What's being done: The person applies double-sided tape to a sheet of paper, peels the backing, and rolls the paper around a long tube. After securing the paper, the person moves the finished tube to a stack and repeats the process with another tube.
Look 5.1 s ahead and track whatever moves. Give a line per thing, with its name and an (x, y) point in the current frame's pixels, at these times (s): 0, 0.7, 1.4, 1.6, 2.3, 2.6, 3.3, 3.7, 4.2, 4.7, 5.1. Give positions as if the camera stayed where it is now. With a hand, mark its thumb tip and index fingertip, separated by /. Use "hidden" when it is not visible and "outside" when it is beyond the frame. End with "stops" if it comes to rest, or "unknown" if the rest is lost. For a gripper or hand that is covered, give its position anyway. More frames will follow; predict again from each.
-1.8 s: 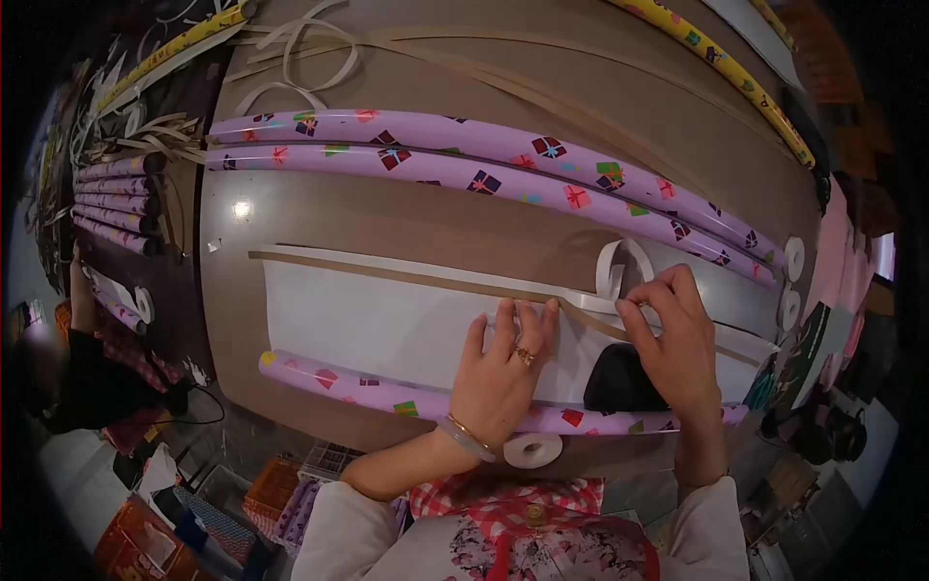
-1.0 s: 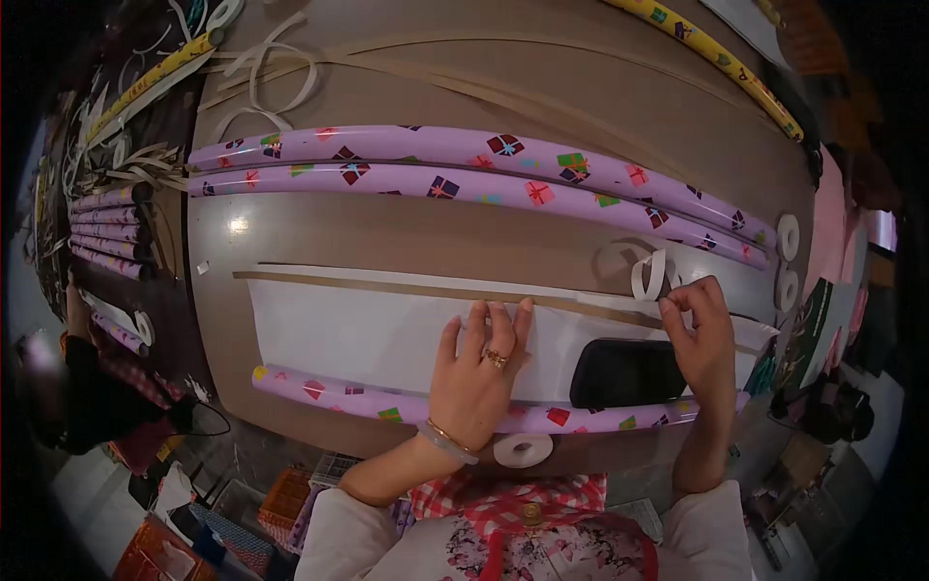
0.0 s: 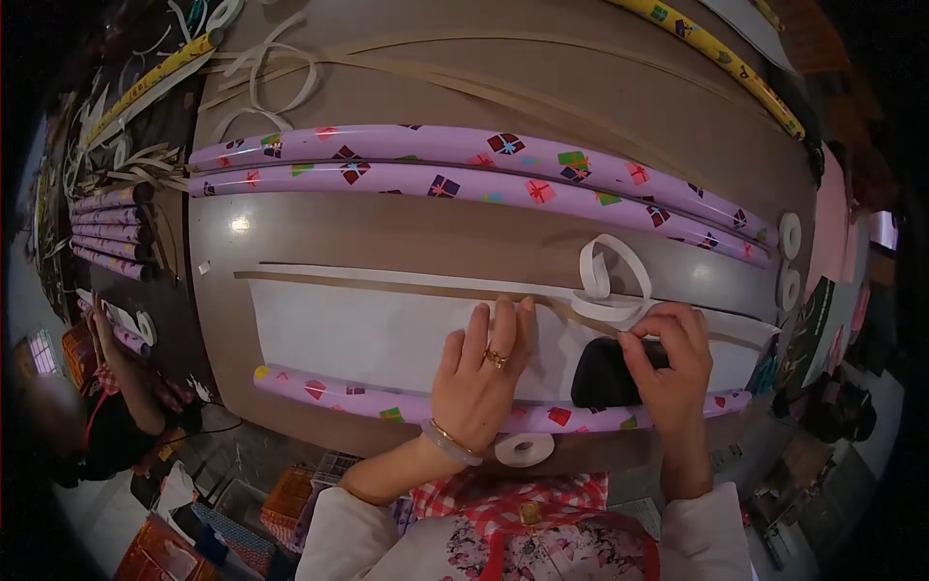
long brown paper strip: (483, 295) (484, 295) (485, 294) (484, 295) (485, 296) (495, 295) (510, 296) (515, 298) (520, 298) (525, 298) (532, 299)
curled white tape backing: (613, 282) (616, 285) (616, 284) (617, 284) (625, 275) (656, 280) (681, 279) (680, 279) (684, 277) (686, 278) (674, 282)
left hand: (517, 355)/(519, 299) (523, 355)/(542, 304) (540, 351)/(552, 298) (545, 355)/(551, 299) (546, 360)/(560, 303) (550, 361)/(562, 302) (562, 359)/(573, 301) (566, 359)/(581, 303) (589, 358)/(588, 303) (590, 359)/(596, 303) unknown
right hand: (628, 334)/(644, 331) (619, 339)/(634, 343) (592, 347)/(608, 349) (588, 350)/(604, 349) (624, 310)/(635, 291) (650, 316)/(663, 316) (679, 311)/(688, 315) (676, 311)/(686, 309) (675, 310)/(683, 307) (680, 310)/(687, 298) (680, 348)/(686, 330)

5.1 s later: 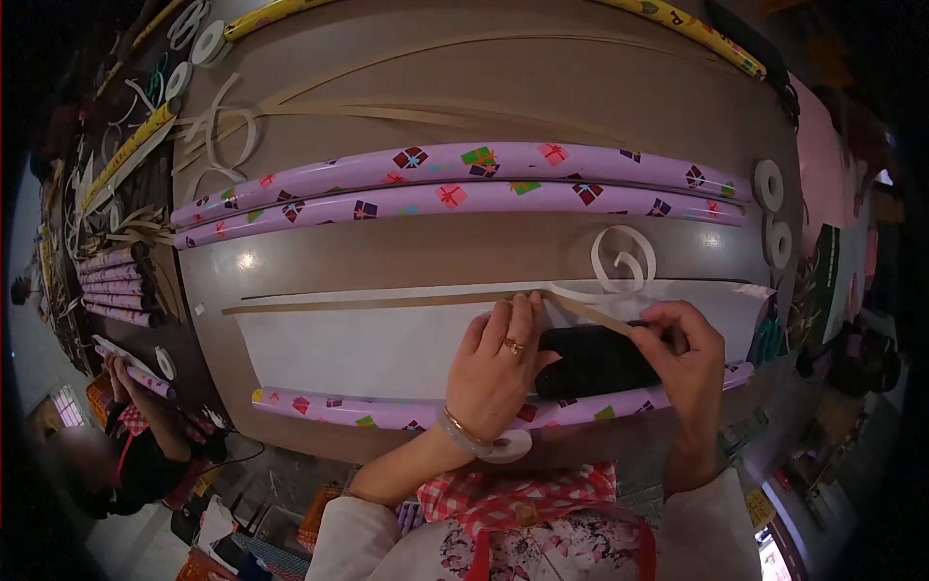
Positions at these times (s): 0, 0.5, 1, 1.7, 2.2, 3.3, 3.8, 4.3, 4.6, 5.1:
long brown paper strip: (472, 299) (469, 299) (469, 299) (471, 298) (473, 299) (475, 297) (487, 297) (496, 297) stops
curled white tape backing: (623, 261) (623, 261) (614, 256) (614, 259) (641, 258) (640, 264) (641, 253) (640, 254) (648, 254) (657, 254)
right hand: (640, 329)/(646, 308) (637, 317)/(641, 310) (604, 306)/(601, 302) (622, 288)/(620, 280) (644, 279)/(640, 279) (636, 279)/(651, 267) (621, 299)/(637, 295) (640, 282)/(637, 285) (649, 278)/(646, 283) (656, 275)/(655, 282)

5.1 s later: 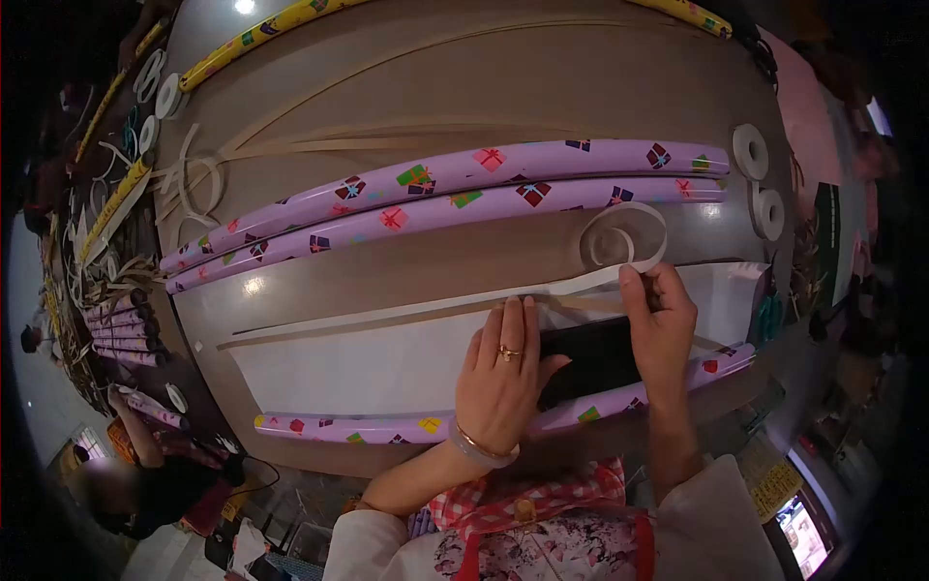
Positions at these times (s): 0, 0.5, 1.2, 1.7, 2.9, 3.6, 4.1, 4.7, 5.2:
long brown paper strip: (462, 308) (463, 309) (463, 309) (464, 308) (484, 305) (471, 311) (452, 295) (446, 291) (443, 329)
curled white tape backing: (623, 245) (629, 241) (635, 238) (639, 239) (694, 237) (696, 232) (694, 216) stops
left hand: (562, 356)/(527, 299) (565, 360)/(538, 298) (564, 357)/(542, 297) (569, 357)/(551, 297) (573, 357)/(559, 298) (587, 358)/(564, 292) (590, 348)/(547, 290) (586, 347)/(547, 292) (537, 318)/(516, 325)
right hand: (623, 269)/(625, 276) (626, 265)/(636, 265) (640, 257)/(648, 254) (645, 258)/(655, 257) (715, 261)/(729, 228) (690, 284)/(732, 234) (663, 312)/(667, 302) (649, 325)/(655, 320) (554, 375)/(560, 359)

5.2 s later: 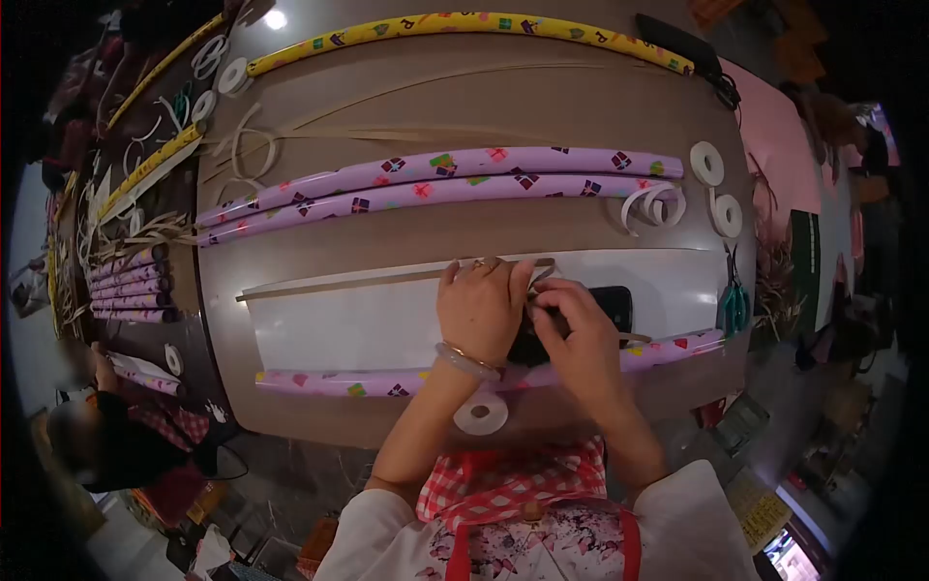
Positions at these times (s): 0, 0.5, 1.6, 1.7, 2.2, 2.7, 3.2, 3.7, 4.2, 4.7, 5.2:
left hand: (526, 265)/(509, 279) (526, 273)/(515, 274) (509, 283)/(506, 279) (507, 283)/(505, 281) (507, 285)/(505, 283) (506, 287)/(504, 285) (505, 288)/(505, 283) (511, 284)/(506, 282) (517, 286)/(510, 283) (525, 282)/(513, 281) (532, 286)/(523, 265)
right hand: (539, 313)/(544, 300) (557, 297)/(554, 286) (563, 264)/(567, 257) (562, 264)/(566, 257) (563, 263)/(566, 256) (561, 264)/(567, 257) (564, 268)/(571, 260) (619, 252)/(625, 247) (554, 302)/(544, 278) (570, 290)/(569, 270) (575, 286)/(585, 267)

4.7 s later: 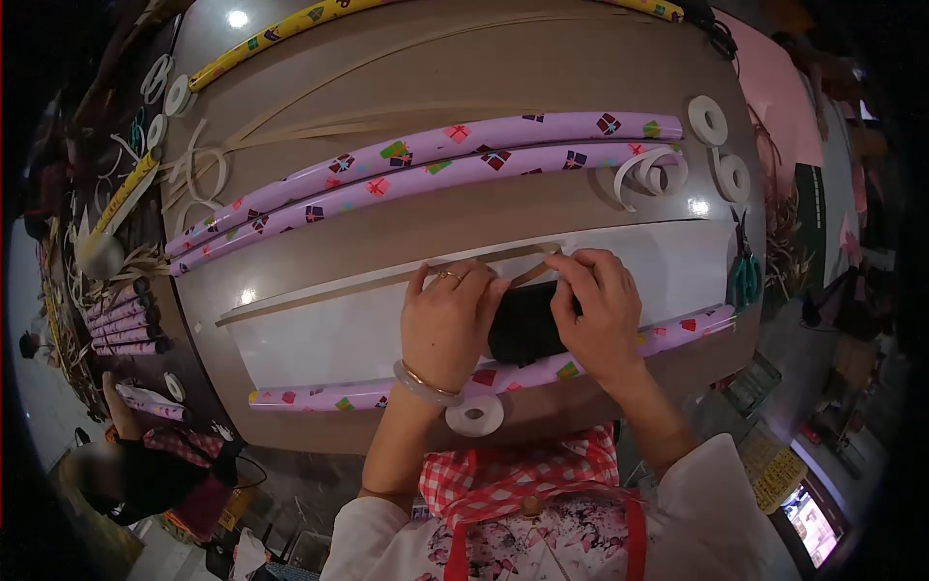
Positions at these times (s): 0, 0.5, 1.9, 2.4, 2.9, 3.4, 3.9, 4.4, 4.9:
long brown paper strip: (428, 273) (428, 272) (432, 270) (430, 270) (431, 269) (431, 270) (431, 269) (439, 268) (451, 264)
left hand: (503, 281)/(491, 278) (512, 284)/(501, 260) (561, 312)/(533, 242) (563, 313)/(535, 242) (565, 315)/(534, 244) (561, 319)/(538, 244) (577, 328)/(545, 249) (589, 324)/(560, 247) (592, 324)/(564, 248)
right hand: (559, 283)/(554, 262) (564, 277)/(574, 256) (577, 266)/(586, 255) (577, 261)/(584, 251) (581, 257)/(588, 246) (582, 257)/(587, 246) (581, 257)/(588, 248) (582, 262)/(591, 254) (613, 242)/(609, 233)

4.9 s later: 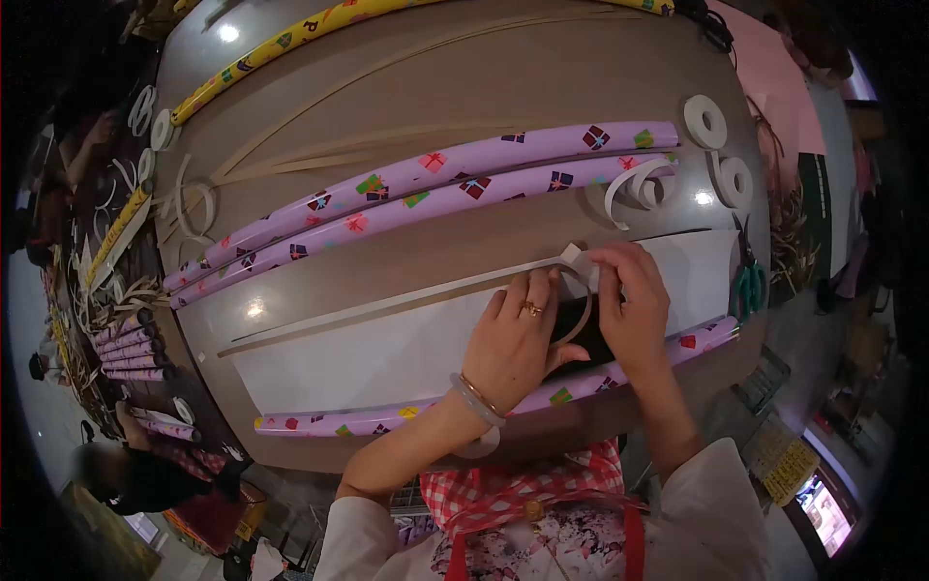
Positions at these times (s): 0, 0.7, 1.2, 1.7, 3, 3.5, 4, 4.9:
long brown paper strip: (436, 298) (448, 296) (460, 293) (458, 293) (451, 293) (449, 294) (451, 294) (489, 286)
left hand: (584, 352)/(552, 274) (581, 352)/(556, 276) (582, 352)/(558, 275) (585, 353)/(558, 277) (593, 354)/(561, 273) (589, 352)/(560, 273) (595, 344)/(574, 265) (618, 354)/(591, 270)
right hand: (603, 266)/(599, 258) (631, 246)/(640, 243) (688, 236)/(694, 230) (604, 298)/(588, 277) (606, 265)/(609, 254) (606, 266)/(606, 251) (606, 265)/(608, 249) (638, 262)/(649, 238)

